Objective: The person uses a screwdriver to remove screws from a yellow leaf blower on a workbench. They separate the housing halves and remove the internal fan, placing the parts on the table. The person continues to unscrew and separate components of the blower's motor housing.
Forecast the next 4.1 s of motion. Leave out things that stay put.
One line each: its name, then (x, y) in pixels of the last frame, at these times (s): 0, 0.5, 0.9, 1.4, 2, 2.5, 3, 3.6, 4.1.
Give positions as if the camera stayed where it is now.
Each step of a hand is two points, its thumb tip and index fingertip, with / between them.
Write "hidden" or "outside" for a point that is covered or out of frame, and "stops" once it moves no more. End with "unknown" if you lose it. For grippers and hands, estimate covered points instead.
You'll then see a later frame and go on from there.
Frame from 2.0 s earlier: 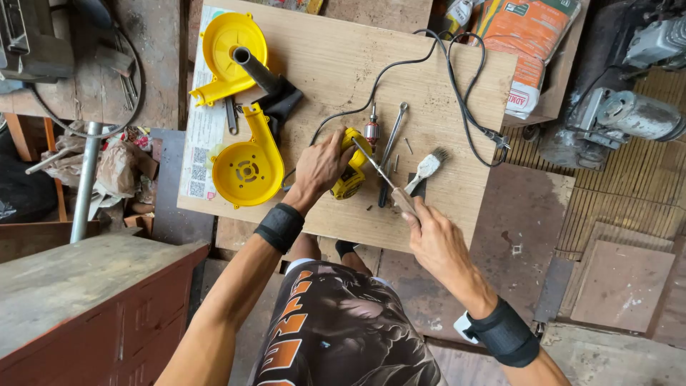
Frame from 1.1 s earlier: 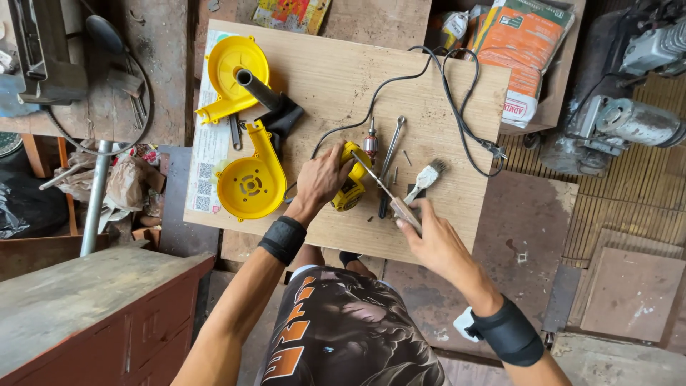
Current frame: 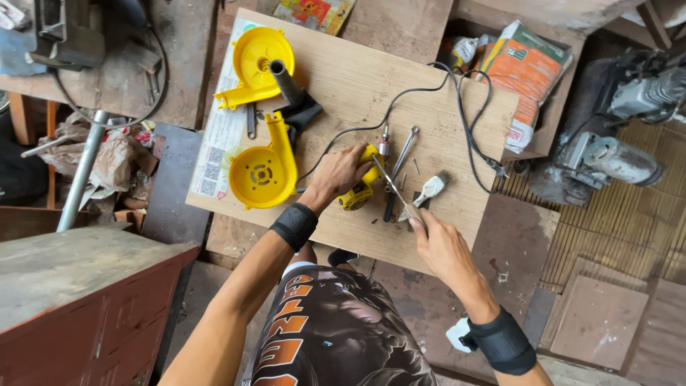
long screwdriver with brownish handle: (399, 196) (403, 199) (403, 194) (399, 199) (398, 200) (396, 201) (398, 198) (426, 183) (423, 196)
left hand: (373, 164)/(365, 140) (373, 164)/(374, 145) (368, 170)/(363, 142) (368, 170)/(363, 146) (365, 170)/(361, 146) (364, 171)/(358, 146) (362, 171)/(356, 147) (360, 173)/(346, 169) (340, 168)/(338, 179)
right hand: (416, 222)/(419, 211) (412, 226)/(423, 214) (421, 223)/(430, 202) (413, 220)/(417, 225) (408, 223)/(411, 224) (406, 225)/(406, 216) (409, 220)/(413, 211) (429, 209)/(435, 205) (429, 226)/(438, 199)

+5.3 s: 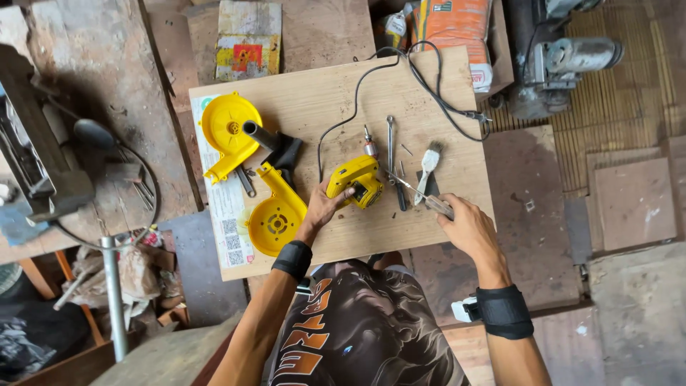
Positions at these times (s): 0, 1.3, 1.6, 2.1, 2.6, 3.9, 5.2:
long screwdriver with brownish handle: (419, 194) (430, 187) (430, 187) (426, 187) (424, 181) (413, 183) (407, 178)
yellow blower motor housing with handle and cord: (356, 181) (379, 176) (378, 175) (376, 173) (372, 175) (360, 179) (353, 184)
left hand: (355, 192)/(350, 178) (380, 160)/(366, 143) (380, 160)/(364, 143) (378, 161)/(363, 144) (374, 160)/(354, 147) (361, 173)/(339, 163) (342, 168)/(334, 166)
right hand: (439, 217)/(444, 196) (444, 206)/(444, 191) (445, 207)/(444, 193) (441, 207)/(440, 191) (444, 201)/(446, 185) (438, 206)/(438, 186) (443, 196)/(445, 181)

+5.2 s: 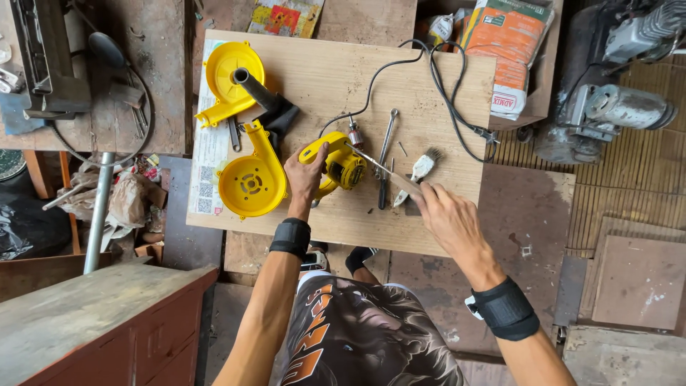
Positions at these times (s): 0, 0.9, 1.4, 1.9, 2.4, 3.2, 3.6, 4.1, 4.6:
right hand: (419, 200)/(426, 186) (407, 205)/(413, 192) (415, 202)/(422, 194) (420, 187)/(417, 174) (422, 199)/(417, 175) (428, 184)/(430, 164) (434, 182)/(426, 165) (431, 183)/(427, 168) (420, 189)/(434, 181)

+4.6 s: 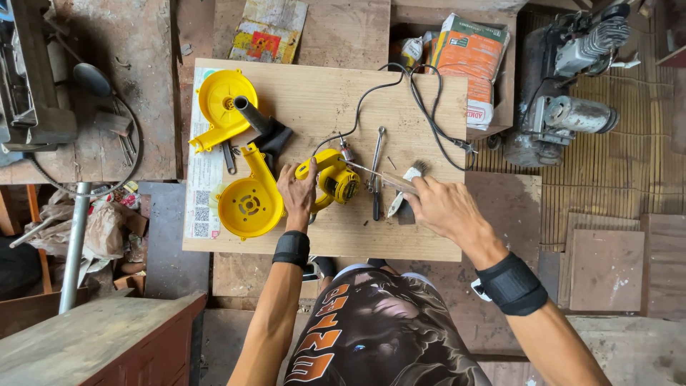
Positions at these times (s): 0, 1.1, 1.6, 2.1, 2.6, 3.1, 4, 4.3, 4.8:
left hand: (314, 161)/(302, 169) (317, 166)/(310, 166) (314, 165)/(311, 163) stops
right hand: (410, 196)/(421, 188) (413, 196)/(407, 185) (418, 187)/(409, 175) (419, 185)/(414, 175) (405, 200)/(417, 179) (398, 192)/(414, 179) (398, 191)/(400, 182) (408, 192)/(401, 173) (400, 189)/(401, 172)

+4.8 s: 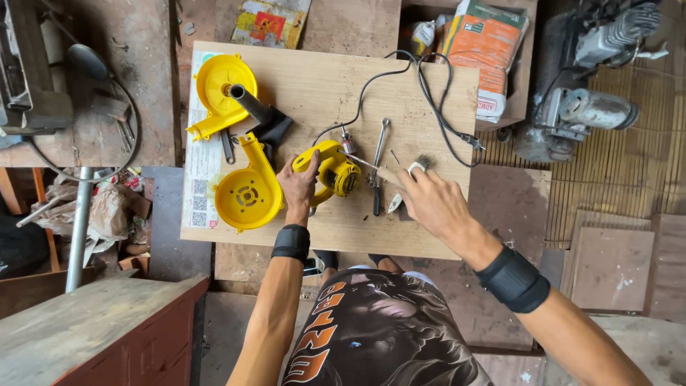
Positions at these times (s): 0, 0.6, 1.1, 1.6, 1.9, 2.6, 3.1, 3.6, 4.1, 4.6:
long screwdriver with brownish handle: (378, 169) (376, 171) (374, 174) (372, 176) (371, 172) (373, 171) (373, 169) (374, 175) (378, 180) (381, 202)
left hand: (315, 162)/(315, 153) (312, 163)/(314, 155) (310, 165)/(314, 155) (314, 160)/(305, 155) (311, 155)/(295, 157) (311, 152)/(305, 159) (310, 154)/(303, 161) (313, 155)/(296, 157) (317, 158)/(306, 162) (315, 191)/(294, 169)
right hand: (402, 189)/(404, 171) (407, 186)/(407, 172) (413, 192)/(398, 173) (393, 188)/(402, 186) (410, 191)/(394, 171) (407, 198)/(397, 173) (400, 192)/(400, 168) (395, 198)/(399, 182) (407, 205)/(409, 191) (394, 221)/(400, 220)

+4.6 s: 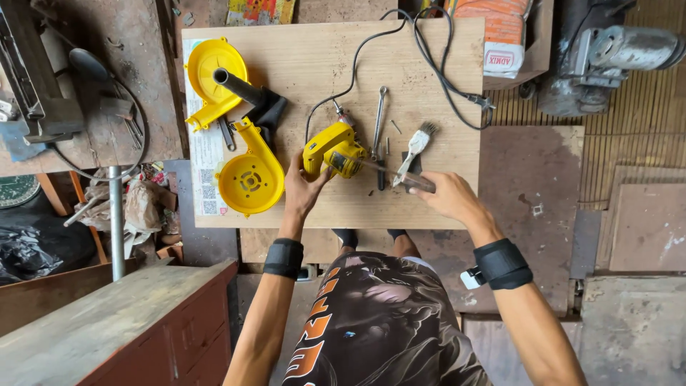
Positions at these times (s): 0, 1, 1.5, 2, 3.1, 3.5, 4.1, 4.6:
long screwdriver with brownish handle: (399, 175) (431, 199) (417, 188) (402, 189) (369, 231) (366, 229) (362, 228) (364, 223)
yellow blower motor housing with handle and cord: (333, 151) (340, 176) stops
small dark screw: (371, 193) hidden hidden hidden (331, 197) (330, 195) hidden hidden
left hand: (331, 169)/(308, 149) (367, 189)/(362, 189) (330, 153)/(333, 140) (313, 155)/(314, 139) (322, 192)/(329, 187) (323, 192)/(329, 187) (330, 192)/(315, 167) (325, 187)/(318, 166)
right hand: (413, 193)/(420, 192) (454, 220)/(459, 208) (442, 212)/(443, 186) (427, 213)/(427, 185) (383, 252)/(388, 232) (378, 252)/(384, 231) (374, 252)/(382, 235) (382, 251)/(390, 235)

